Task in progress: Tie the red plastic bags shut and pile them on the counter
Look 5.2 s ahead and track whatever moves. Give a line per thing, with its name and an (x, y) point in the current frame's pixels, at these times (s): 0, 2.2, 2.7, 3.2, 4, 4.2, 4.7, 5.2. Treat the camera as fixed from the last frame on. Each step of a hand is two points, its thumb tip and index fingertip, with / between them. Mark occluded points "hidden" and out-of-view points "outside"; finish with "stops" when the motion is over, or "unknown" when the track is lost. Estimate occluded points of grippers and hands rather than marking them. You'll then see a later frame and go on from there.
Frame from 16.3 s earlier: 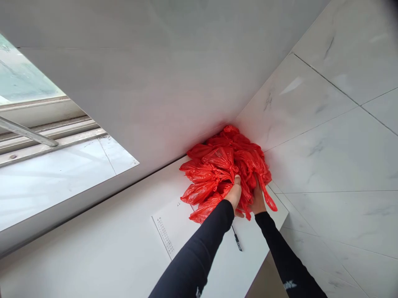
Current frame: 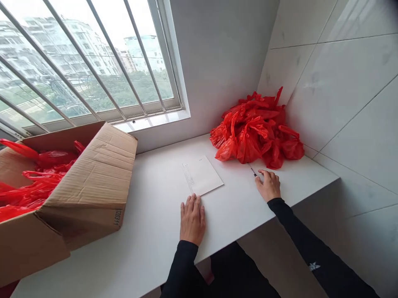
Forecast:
red plastic bag with twisted handles: (227, 150) (227, 150) (227, 150) (211, 154) (195, 195) (193, 198) (194, 202) (194, 202)
left hand: (202, 208)/(200, 196) (57, 222)/(40, 215) unknown

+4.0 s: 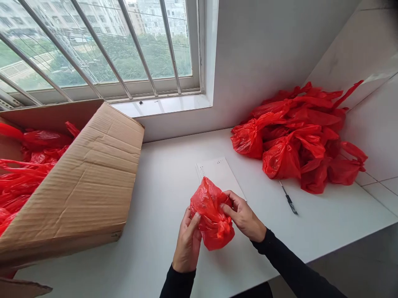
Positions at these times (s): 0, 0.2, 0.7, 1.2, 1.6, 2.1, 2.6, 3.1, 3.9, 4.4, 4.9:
red plastic bag with twisted handles: (211, 214) (209, 217) (209, 222) (210, 223) (200, 222) (200, 222) (203, 228) (198, 217) (200, 221) (204, 215) (202, 216)
left hand: (201, 211)/(202, 199) (205, 215)/(204, 203) (207, 219)/(203, 205) (202, 213)/(207, 214) (194, 213)/(200, 206) (209, 228)/(207, 231) (209, 231)/(204, 229) (200, 226)/(205, 215) (200, 222)/(202, 219) (205, 234)/(204, 214) (205, 233)/(205, 222)
right hand: (220, 205)/(216, 201) (218, 204)/(212, 199) (213, 210)/(211, 208) (215, 206)/(211, 204) (220, 220)/(210, 210) (216, 221)/(212, 214) (215, 215)/(207, 218) (214, 214)/(210, 208) (209, 233)/(204, 215) (218, 215)/(211, 206) (213, 229)/(208, 213)

